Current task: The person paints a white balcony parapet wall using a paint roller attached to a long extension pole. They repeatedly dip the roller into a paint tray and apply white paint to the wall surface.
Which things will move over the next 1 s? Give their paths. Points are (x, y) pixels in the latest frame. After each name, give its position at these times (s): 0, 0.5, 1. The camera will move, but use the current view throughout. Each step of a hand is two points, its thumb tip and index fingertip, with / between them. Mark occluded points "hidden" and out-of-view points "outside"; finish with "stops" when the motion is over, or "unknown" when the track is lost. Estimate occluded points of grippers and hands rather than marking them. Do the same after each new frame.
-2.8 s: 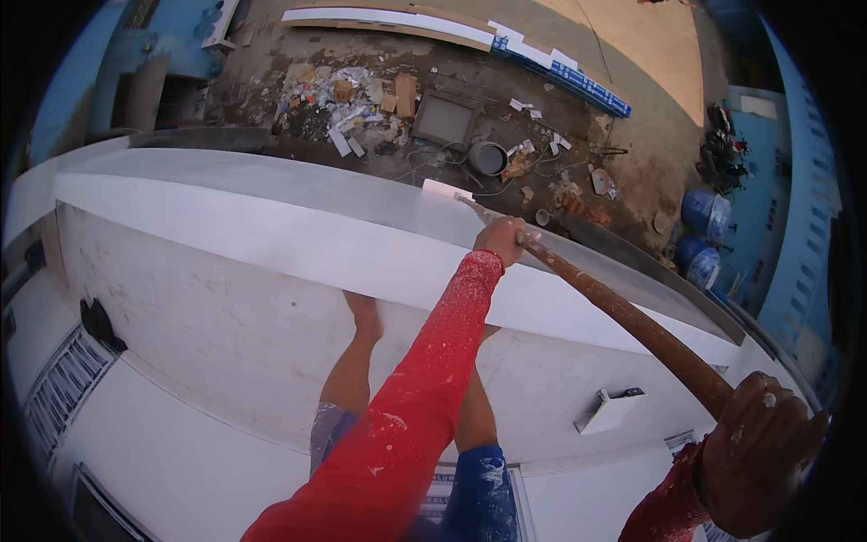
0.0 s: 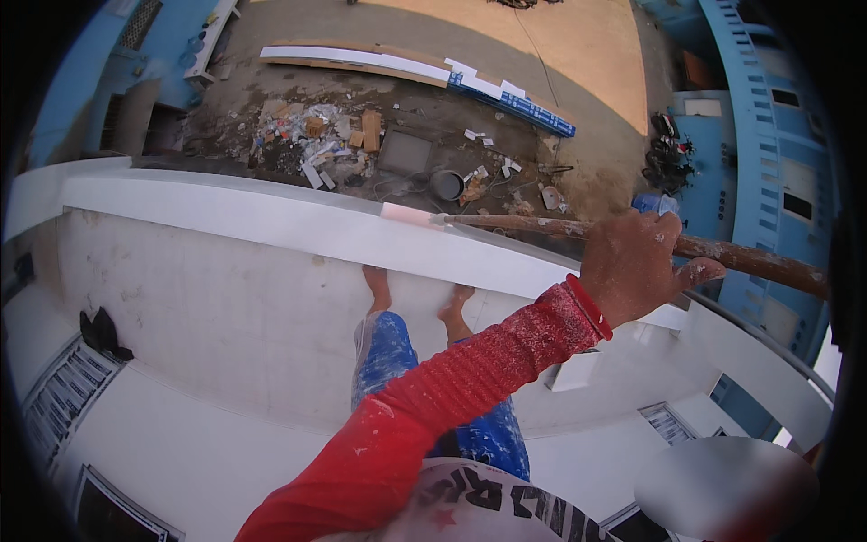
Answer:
paint roller on long wooden pole: (698, 248) (614, 224) (475, 210)
left hand: (718, 280)/(652, 257) (606, 241)/(561, 225) (468, 215)/(451, 220)

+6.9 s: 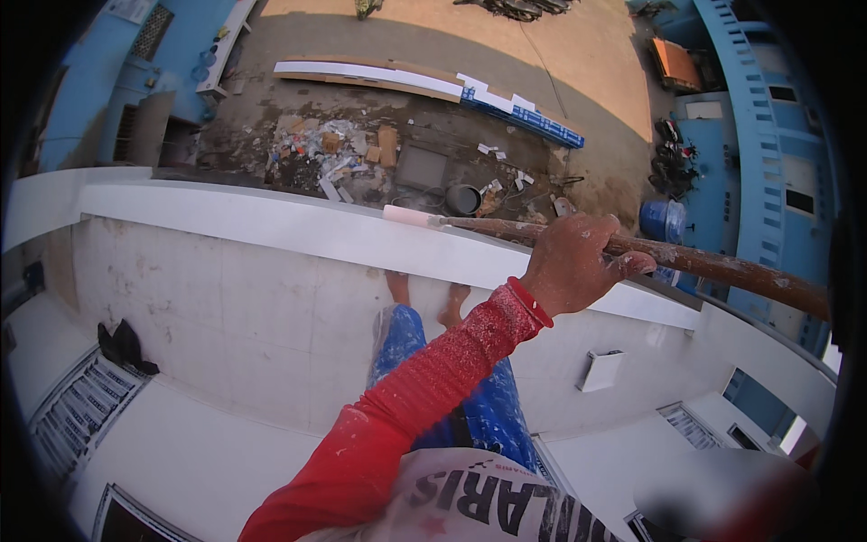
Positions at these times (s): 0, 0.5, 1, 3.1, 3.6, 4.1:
paint roller on long wooden pole: (664, 253) (580, 239) (469, 216) (574, 191) (510, 205) (417, 204)
left hand: (649, 273)/(601, 248) (550, 252)/(519, 231) (465, 221)/(449, 222) (600, 218)/(542, 207) (496, 215)/(470, 203) (422, 216)/(412, 216)

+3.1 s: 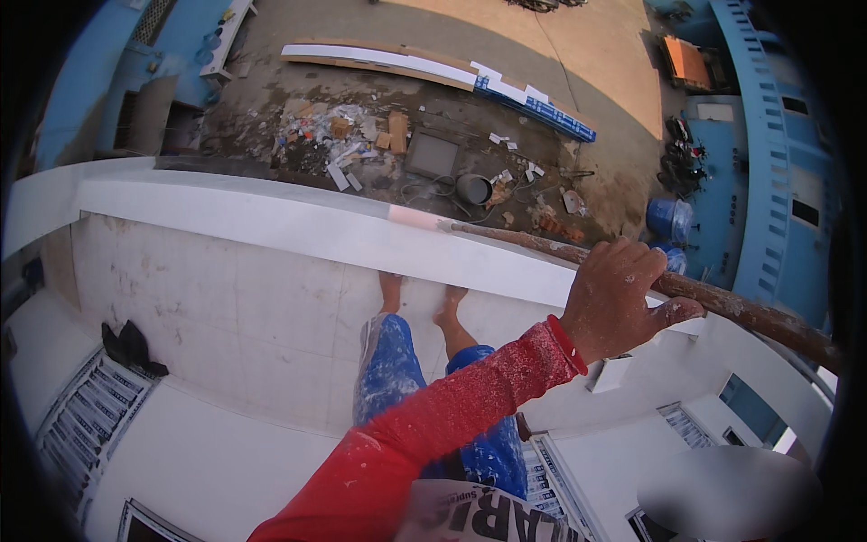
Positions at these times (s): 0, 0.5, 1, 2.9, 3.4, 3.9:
paint roller on long wooden pole: (677, 286) (582, 250) (470, 225) (650, 317) (622, 283) (442, 240)
left hand: (697, 321)/(643, 288) (569, 260)/(540, 240) (460, 225)/(449, 225) (643, 356)/(592, 298) (587, 305)/(544, 272) (452, 234)/(434, 233)

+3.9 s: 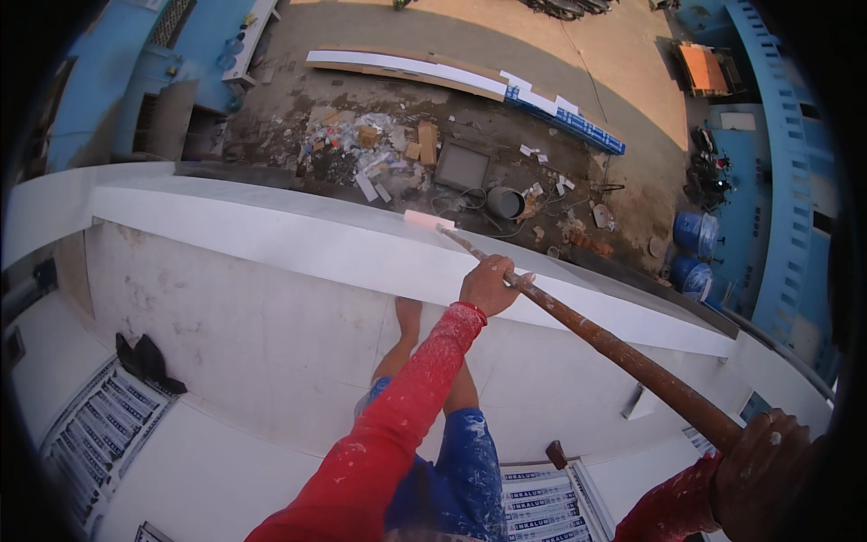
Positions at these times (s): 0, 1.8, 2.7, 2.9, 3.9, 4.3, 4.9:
paint roller on long wooden pole: (555, 309) (639, 275) (614, 533) outside (486, 420) (418, 446) (380, 458)
left hand: (529, 277)/(507, 274) (582, 284)/(560, 271) (576, 510)/(556, 496) (554, 506)/(534, 489) (373, 421)/(340, 410) (350, 441)/(323, 443) (345, 445)/(321, 449)

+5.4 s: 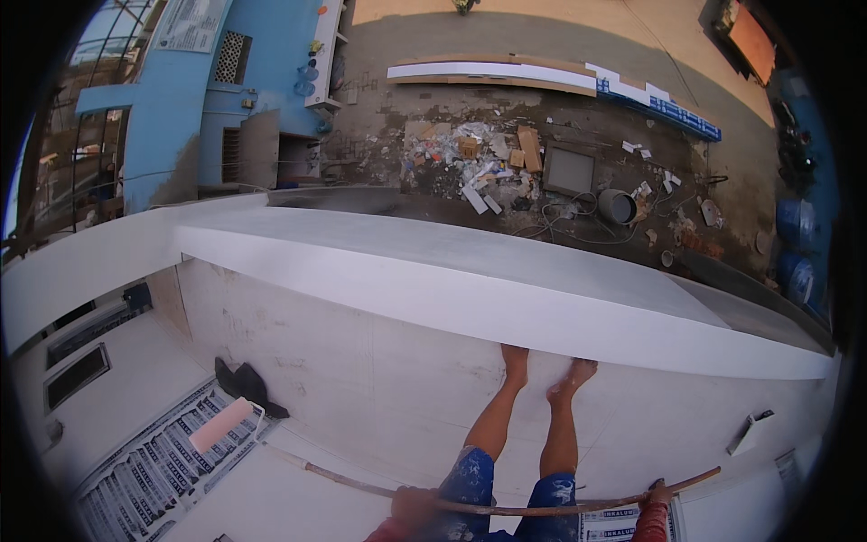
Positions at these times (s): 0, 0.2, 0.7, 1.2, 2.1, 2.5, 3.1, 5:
paint roller on long wooden pole: (474, 509) (471, 508) (469, 510) (472, 508) (566, 445) (557, 323) (552, 318) hidden
left hand: (445, 505)/(434, 501) (445, 505)/(429, 501) (439, 504)/(424, 500) (441, 502)/(432, 498) (534, 414)/(514, 405) (581, 281)/(569, 277) (561, 286)/(554, 284) outside
right hand: (660, 481)/(657, 485) (657, 482)/(655, 486) (646, 491)/(645, 494) (635, 499)/(632, 501) unknown

